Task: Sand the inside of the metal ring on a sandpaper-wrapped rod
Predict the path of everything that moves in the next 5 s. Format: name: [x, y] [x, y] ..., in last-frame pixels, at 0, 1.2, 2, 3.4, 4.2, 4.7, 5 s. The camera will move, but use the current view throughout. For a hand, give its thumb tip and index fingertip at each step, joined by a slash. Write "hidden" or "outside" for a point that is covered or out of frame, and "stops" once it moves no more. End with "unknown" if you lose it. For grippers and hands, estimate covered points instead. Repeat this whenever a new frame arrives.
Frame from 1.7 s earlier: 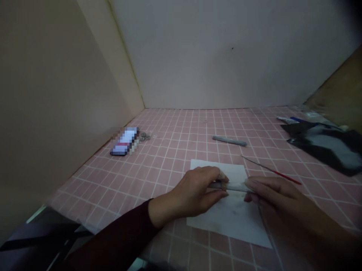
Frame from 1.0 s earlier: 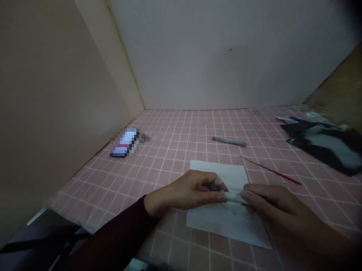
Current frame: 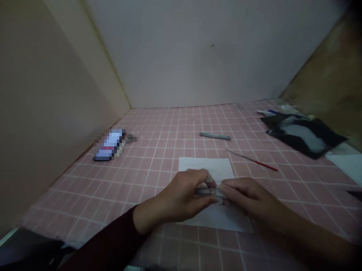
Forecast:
small metal ring: [213, 193] [204, 176] [213, 190] [203, 176] [214, 190] [202, 173] [201, 172]
sandpaper-wrapped rod: [215, 193] [220, 177] [214, 190] [221, 176] [216, 191] [220, 174] [222, 173]
left hand: [214, 195]/[212, 185] [213, 187]/[210, 177] [214, 193]/[210, 183] [211, 188]/[209, 178] [213, 192]/[211, 182] [210, 185]/[207, 176] [211, 185]/[208, 176]
right hand: [225, 184]/[236, 204] [233, 175]/[240, 196] [228, 181]/[240, 202] [232, 176]/[242, 196] [228, 180]/[239, 201] [232, 175]/[241, 195] [232, 174]/[241, 195]

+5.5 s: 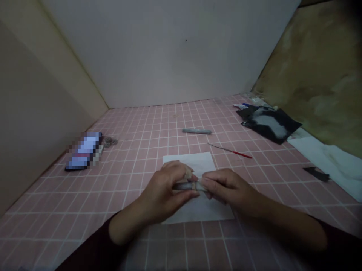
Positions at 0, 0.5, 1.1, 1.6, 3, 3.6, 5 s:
small metal ring: [193, 186] [180, 170] [181, 172] [194, 186] [183, 172] [195, 183] [193, 182]
sandpaper-wrapped rod: [195, 186] [199, 168] [201, 169] [196, 186] [198, 170] [194, 184] [195, 182]
left hand: [192, 187]/[190, 177] [189, 181]/[186, 171] [188, 182]/[187, 173] [193, 186]/[191, 176] [188, 181]/[186, 171] [196, 191]/[194, 177] [193, 185]/[192, 175]
right hand: [207, 174]/[219, 192] [208, 168]/[219, 185] [210, 167]/[221, 184] [205, 174]/[218, 191] [209, 169]/[220, 186] [204, 178]/[217, 195] [206, 172]/[220, 189]

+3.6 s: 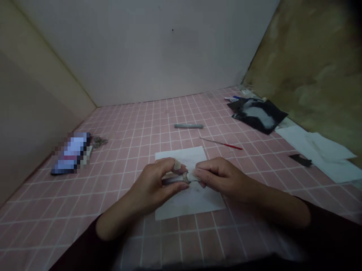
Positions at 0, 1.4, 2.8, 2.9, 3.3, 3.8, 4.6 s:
small metal ring: [186, 178] [183, 177] [170, 167] [177, 172] [182, 179] [173, 167] [180, 176]
sandpaper-wrapped rod: [184, 178] [185, 177] [188, 163] [186, 170] [187, 179] [185, 167] [183, 175]
left hand: [186, 185]/[184, 172] [183, 179]/[182, 170] [179, 175]/[174, 168] [181, 178]/[178, 172] [186, 184]/[182, 176] [179, 176]/[175, 169] [180, 179]/[179, 171]
right hand: [193, 172]/[207, 187] [195, 166]/[209, 181] [196, 163]/[209, 176] [195, 165]/[208, 179] [191, 172]/[206, 185] [196, 165]/[208, 179] [194, 166]/[209, 181]

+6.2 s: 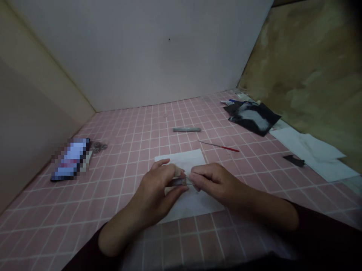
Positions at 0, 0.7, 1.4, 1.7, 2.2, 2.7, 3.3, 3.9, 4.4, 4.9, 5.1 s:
small metal ring: [184, 181] [184, 182] [181, 179] [184, 182] [185, 180] [184, 185] [180, 178] [181, 180] [185, 183] [174, 171] [184, 183]
sandpaper-wrapped rod: [186, 181] [186, 182] [184, 178] [186, 182] [185, 180] [183, 185] [183, 178] [182, 180] [185, 183] [189, 169] [183, 183]
left hand: [181, 184]/[181, 177] [181, 183]/[180, 176] [182, 185]/[181, 176] [183, 185]/[183, 178] [185, 186]/[184, 176] [186, 189]/[182, 184] [181, 184]/[180, 175] [185, 186]/[182, 176] [184, 187]/[183, 178] [179, 177]/[178, 170] [182, 184]/[182, 175]
right hand: [194, 173]/[208, 187] [194, 172]/[208, 186] [196, 172]/[208, 186] [194, 174]/[207, 189] [193, 178]/[204, 190] [195, 183]/[206, 193] [197, 170]/[208, 186] [194, 175]/[207, 191] [193, 175]/[206, 190] [198, 167]/[211, 182] [196, 172]/[209, 188]

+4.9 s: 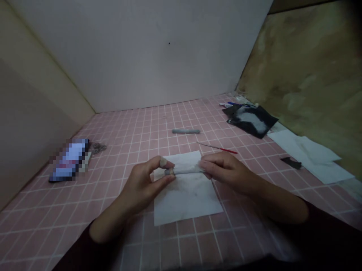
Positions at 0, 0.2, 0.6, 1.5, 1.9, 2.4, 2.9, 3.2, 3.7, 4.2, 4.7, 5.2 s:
small metal ring: [171, 172] [181, 184] [178, 178] [183, 185] [180, 182] [179, 181] [177, 179] [182, 183] [175, 176] [183, 185] [176, 177] [183, 189]
sandpaper-wrapped rod: [187, 170] [181, 184] [180, 178] [185, 185] [184, 182] [183, 181] [181, 179] [183, 183] [183, 175] [183, 185] [185, 175] [180, 189]
left hand: [176, 178]/[175, 171] [180, 185]/[179, 176] [179, 183]/[179, 173] [180, 187]/[181, 178] [181, 187]/[180, 179] [181, 187]/[178, 178] [180, 186]/[178, 178] [180, 187]/[181, 178] [177, 184]/[176, 174] [182, 188]/[182, 179] [179, 183]/[178, 175] [183, 193]/[182, 186]
right hand: [195, 168]/[208, 183] [193, 173]/[206, 189] [193, 173]/[207, 187] [192, 174]/[206, 190] [192, 175]/[207, 189] [193, 174]/[208, 187] [193, 172]/[208, 187] [192, 176]/[206, 191] [196, 171]/[209, 187] [194, 177]/[207, 192] [196, 171]/[209, 186] [193, 190]/[197, 197]

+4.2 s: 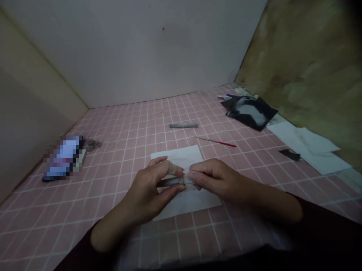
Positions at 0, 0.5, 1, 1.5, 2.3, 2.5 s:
small metal ring: [182, 181] [175, 172] [182, 184] [172, 177] [182, 179] [182, 180]
sandpaper-wrapped rod: [182, 181] [184, 170] [179, 184] [182, 175] [180, 179] [180, 180]
left hand: [180, 184]/[180, 175] [178, 178]/[177, 170] [181, 188]/[181, 182] [176, 183]/[175, 175] [182, 184]/[180, 174] [183, 186]/[181, 175]
right hand: [193, 172]/[207, 187] [195, 166]/[208, 181] [192, 186]/[197, 192] [195, 172]/[209, 185] [191, 174]/[203, 188] [190, 174]/[202, 190]

